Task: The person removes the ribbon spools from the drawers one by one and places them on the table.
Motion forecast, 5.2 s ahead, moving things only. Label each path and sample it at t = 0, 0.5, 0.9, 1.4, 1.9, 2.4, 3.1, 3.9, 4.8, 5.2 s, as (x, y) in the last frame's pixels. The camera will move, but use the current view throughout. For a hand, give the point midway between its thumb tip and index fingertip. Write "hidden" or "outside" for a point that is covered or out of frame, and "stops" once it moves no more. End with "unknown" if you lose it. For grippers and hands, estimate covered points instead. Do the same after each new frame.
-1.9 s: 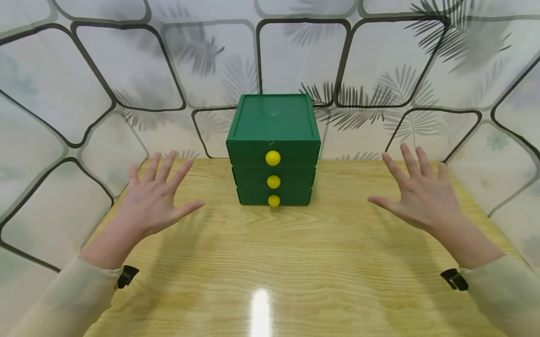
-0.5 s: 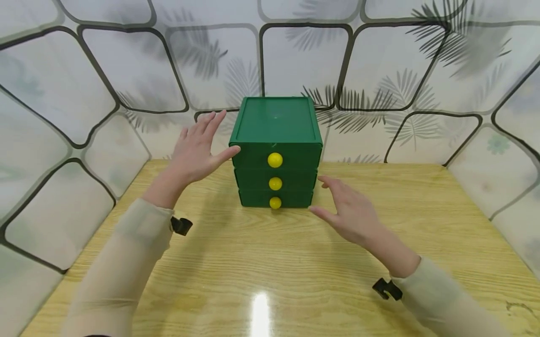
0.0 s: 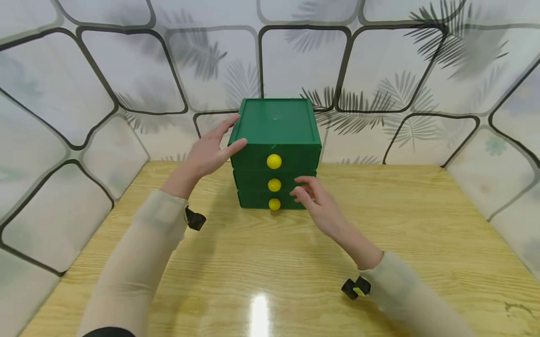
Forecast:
green top drawer with yellow knob: (274, 156) (274, 156) (274, 156) (275, 156) (274, 157) (274, 167) (273, 181) (271, 196) (271, 202) (271, 202)
right hand: (294, 185) (277, 176) (270, 168) (267, 165) (267, 168) (265, 181) (264, 197) (261, 216) (261, 225) (270, 227)

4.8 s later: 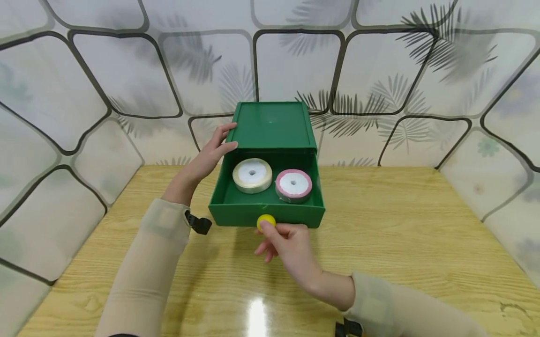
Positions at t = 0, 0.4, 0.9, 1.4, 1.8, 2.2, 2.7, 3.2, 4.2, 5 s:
right hand: (257, 229) (266, 230) (297, 231) (333, 219) (351, 181) (331, 152) (285, 152) (255, 166) (245, 175) (247, 181)

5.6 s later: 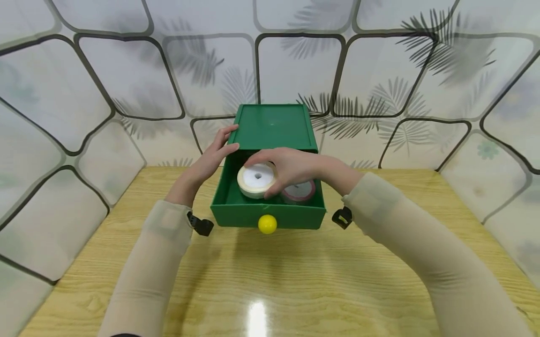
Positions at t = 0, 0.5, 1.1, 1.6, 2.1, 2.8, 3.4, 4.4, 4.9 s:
cream ribbon spool: (257, 178) (257, 176) (274, 169) (308, 158) (348, 153) (352, 184) (348, 197) (346, 202) (346, 203)
right hand: (253, 181) (253, 179) (269, 173) (303, 163) (341, 158) (346, 187) (344, 198) (342, 203) (344, 197)

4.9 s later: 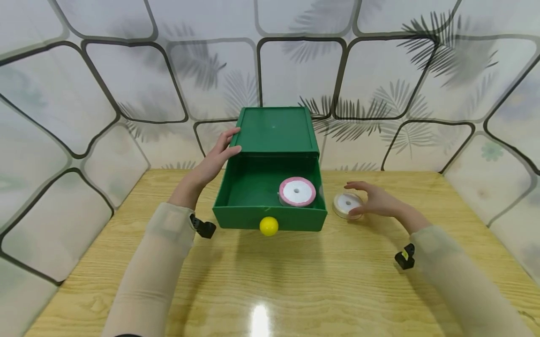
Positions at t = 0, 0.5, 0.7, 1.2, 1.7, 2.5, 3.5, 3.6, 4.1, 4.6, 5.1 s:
pink ribbon spool: (297, 192) (297, 192) (297, 192) (297, 192) (297, 192) (293, 191) (289, 187) (289, 186) (297, 173) (317, 165) (350, 166)
right hand: (346, 199) (346, 175) (343, 167) (317, 165) (295, 182) (289, 193) (283, 188) (282, 188) (289, 176) (309, 168) (342, 169)

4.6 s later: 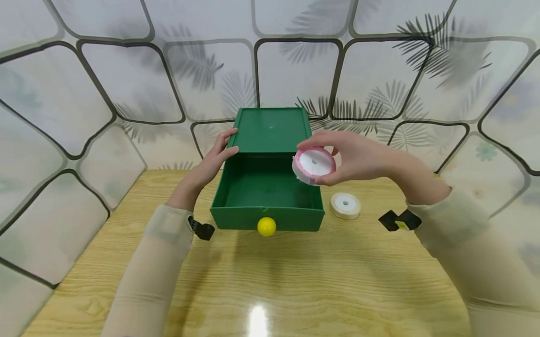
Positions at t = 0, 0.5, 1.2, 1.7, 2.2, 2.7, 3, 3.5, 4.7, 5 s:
pink ribbon spool: (314, 165) (347, 166) (369, 181) (377, 189) (379, 199) (376, 206) stops
right hand: (307, 168) (339, 169) (362, 181) (369, 189) (371, 198) (369, 206) (368, 206) (368, 205) (352, 219) (342, 235)

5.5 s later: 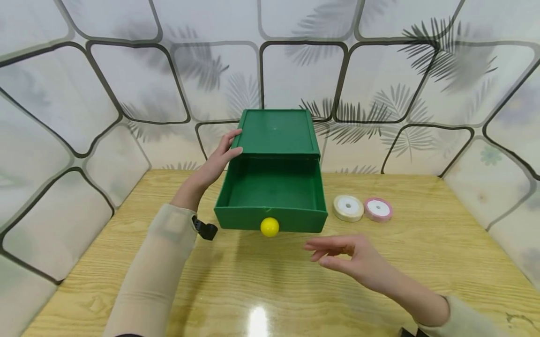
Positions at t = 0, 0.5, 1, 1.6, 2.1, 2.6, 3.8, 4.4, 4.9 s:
green top drawer with yellow knob: (270, 209) (270, 209) (270, 209) (270, 208) (271, 196) (276, 178) (275, 165) stops
right hand: (312, 250) (282, 248) (263, 241) (261, 231) (264, 217) (269, 192) (269, 176) (273, 202) (270, 196)

